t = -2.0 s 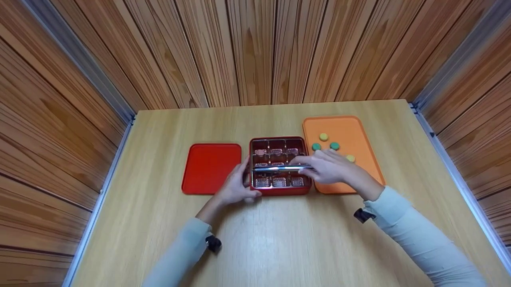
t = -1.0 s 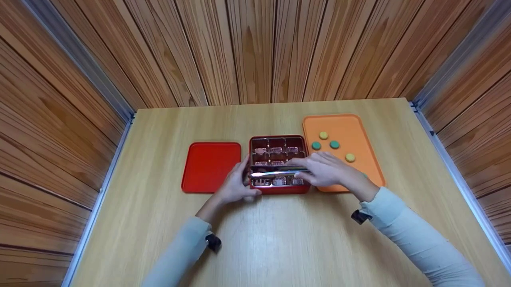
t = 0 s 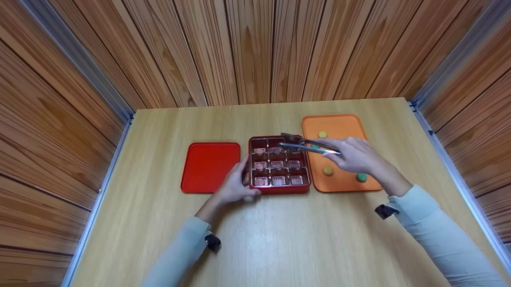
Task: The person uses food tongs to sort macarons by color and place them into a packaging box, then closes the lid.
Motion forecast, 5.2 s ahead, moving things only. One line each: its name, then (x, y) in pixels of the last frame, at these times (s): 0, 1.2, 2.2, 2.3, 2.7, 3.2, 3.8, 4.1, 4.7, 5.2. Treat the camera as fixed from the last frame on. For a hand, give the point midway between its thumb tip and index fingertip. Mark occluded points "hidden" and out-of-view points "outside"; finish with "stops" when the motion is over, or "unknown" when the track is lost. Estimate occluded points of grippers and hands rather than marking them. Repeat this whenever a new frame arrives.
metal food tongs: (308, 145) (333, 140) (334, 144) (334, 144) (336, 141) (338, 135) (326, 134) (315, 136) (301, 141) (297, 141)
green macaron: (315, 145) (315, 145) (317, 140) (317, 141) (319, 138) (319, 129) (307, 129) (295, 132) (280, 138) (277, 139)
right hand: (322, 149) (345, 146) (346, 149) (346, 150) (348, 148) (350, 141) (338, 139) (328, 140) (312, 144) (309, 145)

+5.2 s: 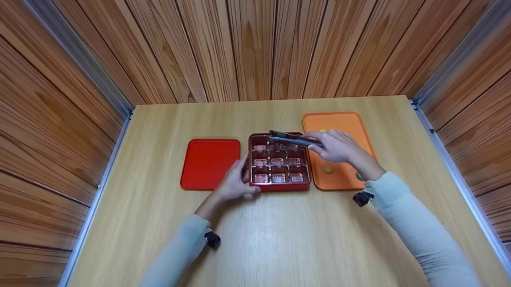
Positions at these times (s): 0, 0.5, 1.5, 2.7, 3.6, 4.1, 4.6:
metal food tongs: (297, 139) (299, 138) (334, 133) (351, 142) (352, 142) (354, 139) (343, 137)
green macaron: (277, 136) (275, 148) stops
green macaron: (334, 142) (334, 142) (334, 142) (334, 142) (334, 138) (335, 134) (323, 131)
right hand: (309, 143) (311, 142) (347, 140) (362, 147) (364, 150) (365, 146) (357, 145)

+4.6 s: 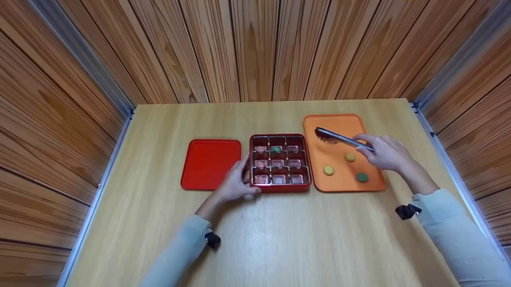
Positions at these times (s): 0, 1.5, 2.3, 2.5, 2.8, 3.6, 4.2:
metal food tongs: (344, 139) (301, 150) (297, 154) (298, 154) (299, 153) (316, 151) (343, 154)
green macaron: (323, 133) (280, 148) (276, 155) (277, 159) (277, 164) stops
right hand: (358, 147) (316, 156) (312, 158) (312, 158) (313, 158) (332, 157) (358, 160)

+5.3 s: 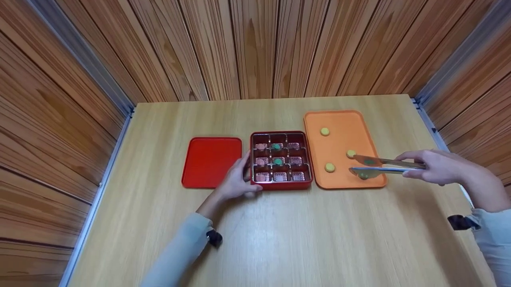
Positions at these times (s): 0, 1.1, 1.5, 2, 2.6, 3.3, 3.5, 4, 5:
metal food tongs: (386, 166) (388, 166) (388, 165) (383, 158) (367, 149) (343, 143) (338, 145) (323, 153) (303, 164)
green macaron: (364, 175) (364, 165) (364, 164) (360, 157) (344, 148) (320, 141) (315, 144) (298, 151) (278, 167)
right hand: (400, 171) (402, 173) (401, 171) (397, 164) (383, 155) (360, 148) (355, 151) (340, 157) (319, 167)

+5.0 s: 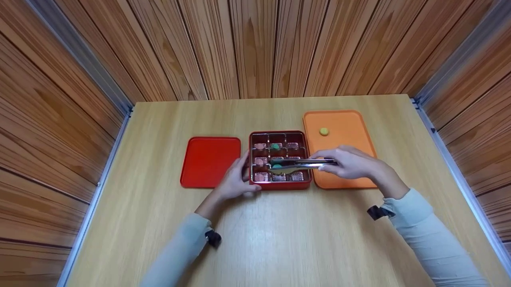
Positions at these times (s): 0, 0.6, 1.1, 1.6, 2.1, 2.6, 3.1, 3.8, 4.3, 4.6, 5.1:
metal food tongs: (302, 164) (301, 167) (301, 165) (310, 145) (324, 136) (335, 130) (340, 129) (342, 133) (343, 134) (343, 134) (346, 133)
right hand: (318, 167) (317, 170) (318, 168) (325, 151) (336, 142) (349, 136) (354, 135) (354, 139) (355, 142) stops

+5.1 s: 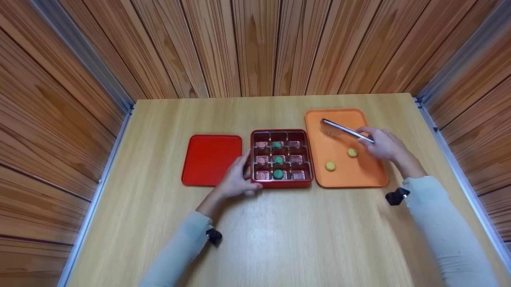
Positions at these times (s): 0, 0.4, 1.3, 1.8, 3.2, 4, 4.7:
metal food tongs: (348, 132) (344, 130) (324, 130) (317, 135) (324, 136) (347, 148) (353, 161)
yellow macaron: (329, 126) (324, 123) (303, 127) (295, 132) (295, 145) stops
right hand: (360, 139) (356, 136) (338, 137) (332, 141) (339, 142) (362, 154) (366, 166)

